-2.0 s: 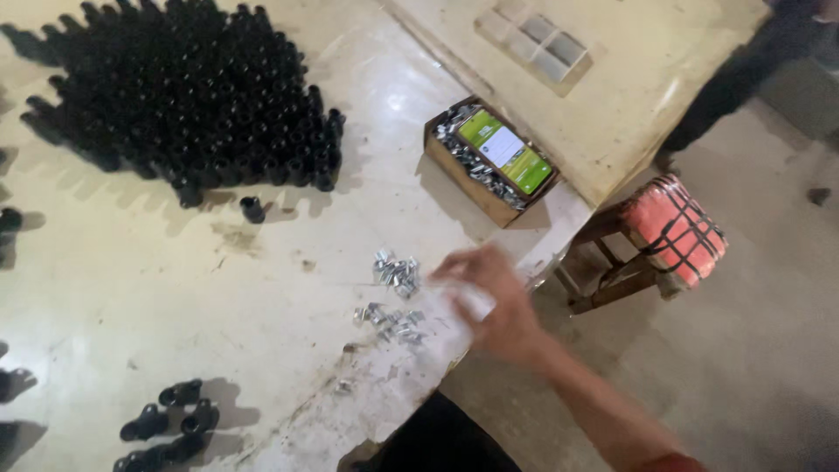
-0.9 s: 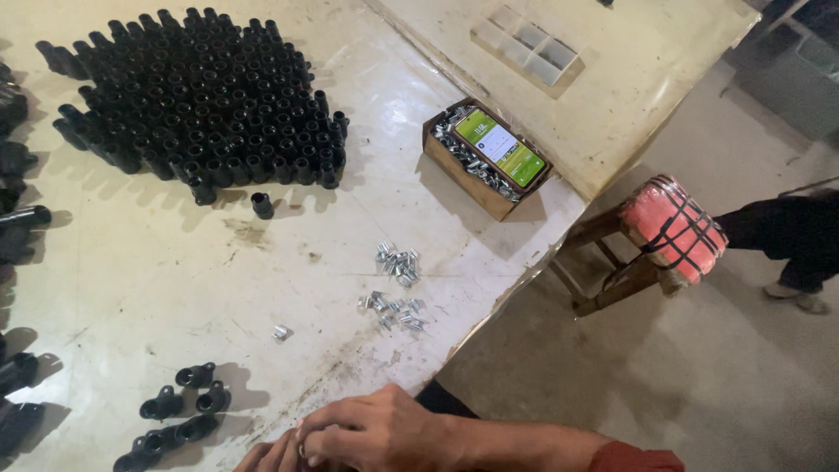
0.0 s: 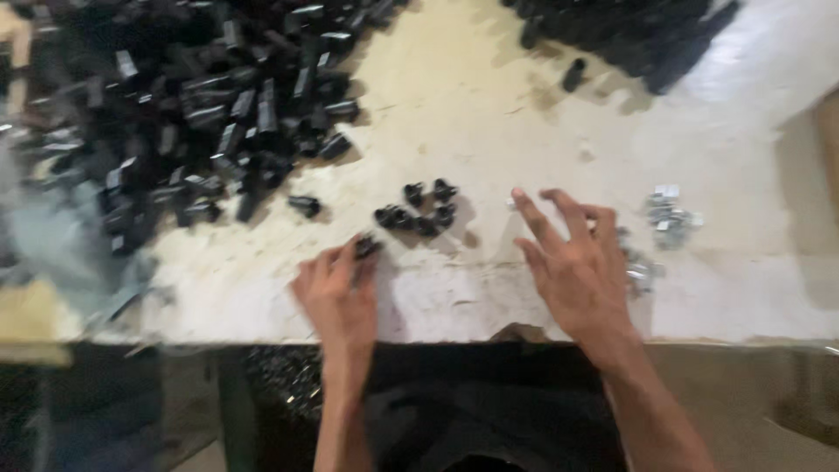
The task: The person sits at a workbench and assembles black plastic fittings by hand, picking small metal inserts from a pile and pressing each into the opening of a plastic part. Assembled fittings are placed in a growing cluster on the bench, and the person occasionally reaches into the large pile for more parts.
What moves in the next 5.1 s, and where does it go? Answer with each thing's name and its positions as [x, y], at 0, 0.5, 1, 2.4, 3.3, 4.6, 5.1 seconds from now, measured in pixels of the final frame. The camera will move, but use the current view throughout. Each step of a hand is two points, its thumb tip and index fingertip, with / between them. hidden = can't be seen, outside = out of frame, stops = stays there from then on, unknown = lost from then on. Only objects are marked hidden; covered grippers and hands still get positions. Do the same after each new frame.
black plastic fitting: [367, 245] [331, 142] stops
black plastic fitting: [304, 205] [317, 245] [453, 297] [462, 290] [470, 293] [425, 290] [437, 301]
small metal insert: [513, 203] [526, 239] [476, 296] [467, 291] [488, 282] hidden hidden
left hand: [382, 267]/[369, 243] [345, 252]/[320, 232] [469, 313]/[448, 280] [458, 307]/[445, 280] [478, 321]/[468, 281] [437, 305]/[419, 280] [448, 319]/[434, 287]
right hand: [514, 253]/[517, 215] [520, 255]/[521, 225] [482, 308]/[474, 286] [518, 297]/[522, 282] [492, 302]/[492, 282] [463, 289]/[450, 272] [451, 309]/[446, 293]

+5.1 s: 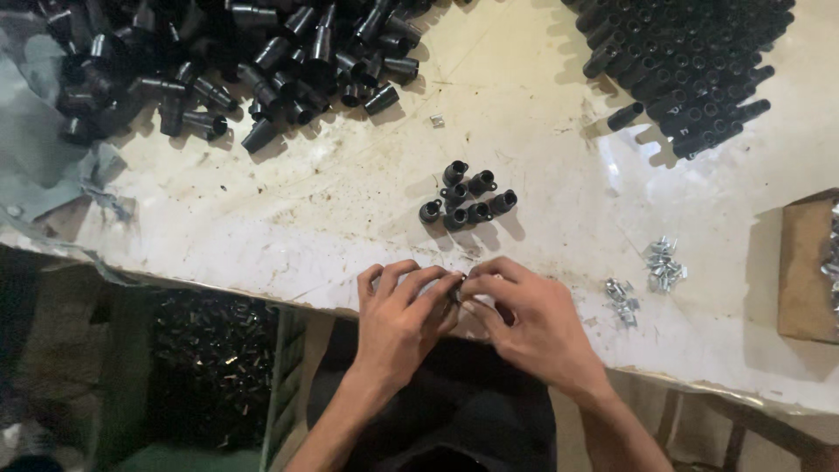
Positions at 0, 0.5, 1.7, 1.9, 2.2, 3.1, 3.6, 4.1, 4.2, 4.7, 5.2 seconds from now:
black plastic fitting: [381, 100] [381, 100] [445, 280] [448, 285] [448, 284] [436, 202] stops
black plastic fitting: [455, 292] [433, 203] [433, 203] [433, 203] [433, 203] hidden hidden hidden hidden hidden hidden
black plastic fitting: [401, 67] [401, 67] [401, 67] [401, 67] [401, 67] [409, 97] [478, 303] [481, 295] [480, 295] [411, 201] [416, 187]
small metal insert: [438, 121] [438, 121] [528, 172] [482, 282] [452, 285] hidden hidden hidden hidden hidden hidden
left hand: [452, 312]/[450, 278] [391, 196]/[394, 153] [464, 297]/[435, 261] [450, 307]/[443, 267] [445, 304]/[445, 272] [398, 123]/[413, 80] [492, 321]/[476, 282] [478, 316]/[479, 281] [475, 316]/[479, 282] [386, 220]/[394, 189] [334, 135]/[330, 98]
right hand: [465, 303]/[463, 286] [466, 132]/[461, 116] [523, 197]/[523, 174] [486, 291]/[483, 269] [468, 307]/[462, 283] [554, 285]/[554, 269] [533, 310]/[541, 281] [486, 311]/[495, 298] [488, 314]/[494, 300] [559, 291]/[572, 266] [538, 288]/[555, 270]

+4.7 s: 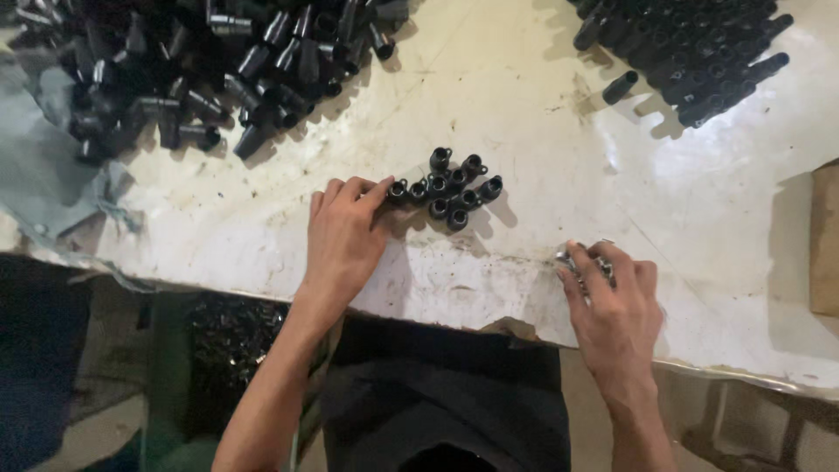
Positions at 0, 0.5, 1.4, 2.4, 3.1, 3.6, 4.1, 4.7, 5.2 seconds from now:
black plastic fitting: [396, 193] [397, 174] stops
black plastic fitting: hidden [316, 105] [446, 285] [397, 196] stops
black plastic fitting: hidden hidden hidden [337, 175] [435, 289] [410, 284] [411, 286] [383, 203] [383, 203]
black plastic fitting: [249, 142] [249, 142] [249, 142] [249, 142] [249, 142] [249, 142] [249, 142] [249, 142] [440, 293]
small metal insert: hidden hidden hidden [540, 278] [448, 270] [439, 280] [429, 290] hidden hidden
left hand: [377, 214]/[382, 182] [321, 133]/[313, 98] [458, 306]/[449, 265] [360, 189]/[345, 161] [446, 306]/[441, 274] [432, 298]/[415, 272] [428, 303]/[420, 273] [321, 197]/[316, 169] [456, 295]/[432, 281]
right hand: [558, 276]/[570, 249] [534, 273]/[551, 254] [463, 303]/[459, 285] [524, 288]/[539, 276] [506, 279]/[500, 257] [454, 290]/[444, 263] [444, 301]/[438, 288] [563, 306]/[557, 280] [504, 305]/[511, 291]

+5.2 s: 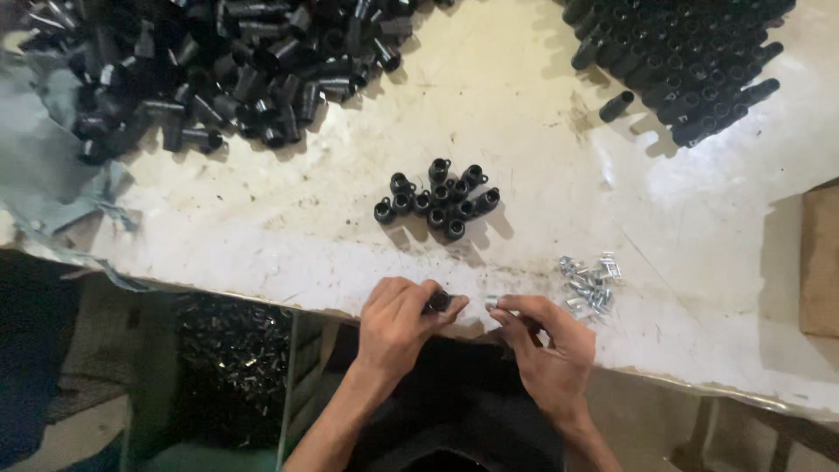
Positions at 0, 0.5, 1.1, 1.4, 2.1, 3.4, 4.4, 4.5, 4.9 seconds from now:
black plastic fitting: [437, 302] [432, 302] [401, 205] [401, 205] [401, 205] [401, 205] hidden hidden hidden
black plastic fitting: hidden hidden hidden [263, 120] [442, 295] [447, 298] [380, 204] stops
black plastic fitting: hidden hidden hidden [315, 122] [315, 122] [315, 122] [315, 122] [315, 122] [409, 283]
small metal insert: [493, 302] [440, 305] hidden hidden hidden hidden hidden hidden hidden
small metal insert: hidden hidden hidden hidden [526, 286] [469, 291] hidden hidden hidden
left hand: [452, 304]/[429, 289] [436, 315]/[429, 290] [344, 197]/[327, 178] [306, 152]/[292, 137] [465, 323]/[447, 271] [457, 321]/[450, 285] [360, 214]/[364, 187] [336, 171]/[342, 146] [415, 290]/[402, 257]
right hand: [499, 315]/[507, 302] [455, 314]/[450, 301] [544, 284]/[551, 259] [529, 294]/[526, 260] [526, 300]/[528, 288] [506, 311]/[514, 297] [460, 308]/[464, 288] [465, 307]/[469, 289] [479, 311]/[487, 283]

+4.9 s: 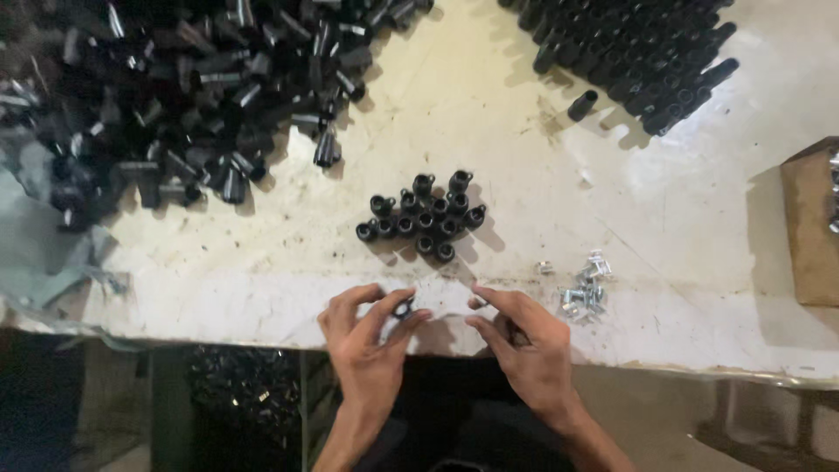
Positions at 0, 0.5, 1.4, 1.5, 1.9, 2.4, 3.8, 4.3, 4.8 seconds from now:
black plastic fitting: [401, 308] [443, 316] [369, 218] [369, 218] [369, 218] hidden hidden hidden hidden
black plastic fitting: [325, 148] [325, 148] [313, 247] [410, 310] [442, 319] [369, 235] [369, 235] [369, 235] hidden
black plastic fitting: hidden hidden hidden hidden hidden hidden [455, 310] [449, 307] [361, 238]
small metal insert: hidden hidden hidden hidden hidden hidden [507, 310] [454, 313] hidden
left hand: [410, 311]/[392, 282] [450, 332]/[439, 300] [345, 244]/[326, 222] [404, 306]/[393, 280] [449, 340]/[445, 307] [295, 222]/[292, 199] [457, 330]/[453, 296] [450, 329]/[448, 297] [348, 259]/[345, 230]
right hand: [476, 323]/[480, 294] [463, 337]/[457, 316] [532, 298]/[536, 286] [517, 311]/[519, 300] [468, 339]/[453, 323] [549, 304]/[546, 283] [505, 315]/[506, 305] [467, 327]/[463, 311] [562, 308]/[562, 279]

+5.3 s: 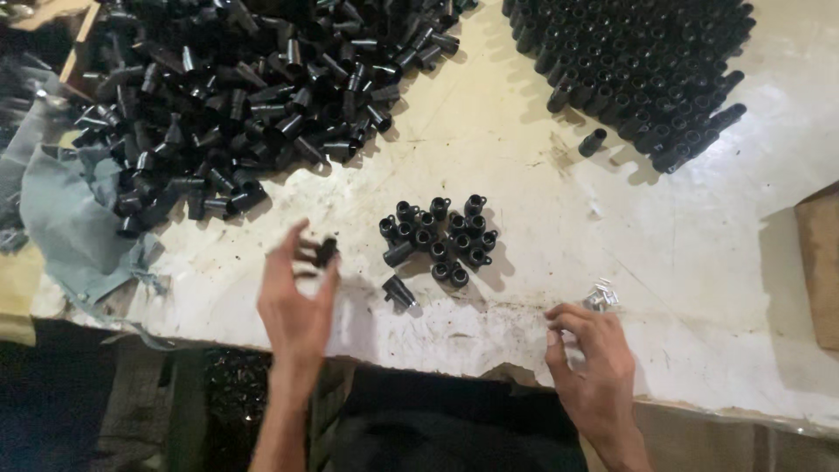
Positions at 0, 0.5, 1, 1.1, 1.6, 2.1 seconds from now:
black plastic fitting: [399, 292] [399, 292] [399, 292] [399, 292] [423, 311] [452, 306]
black plastic fitting: [325, 252] [453, 350] [461, 352] [468, 329] [470, 283] [470, 283]
small metal insert: [551, 324] [462, 349] hidden hidden hidden hidden
left hand: [343, 262]/[316, 233] [460, 367]/[446, 334] [457, 370]/[445, 332] [439, 354]/[419, 317] [436, 328]/[425, 301] [399, 270]/[387, 249]
right hand: [544, 332]/[550, 319] [464, 364]/[464, 347] [465, 365]/[472, 329] [473, 345]/[479, 316] [467, 344]/[470, 305] [452, 322]/[468, 304]

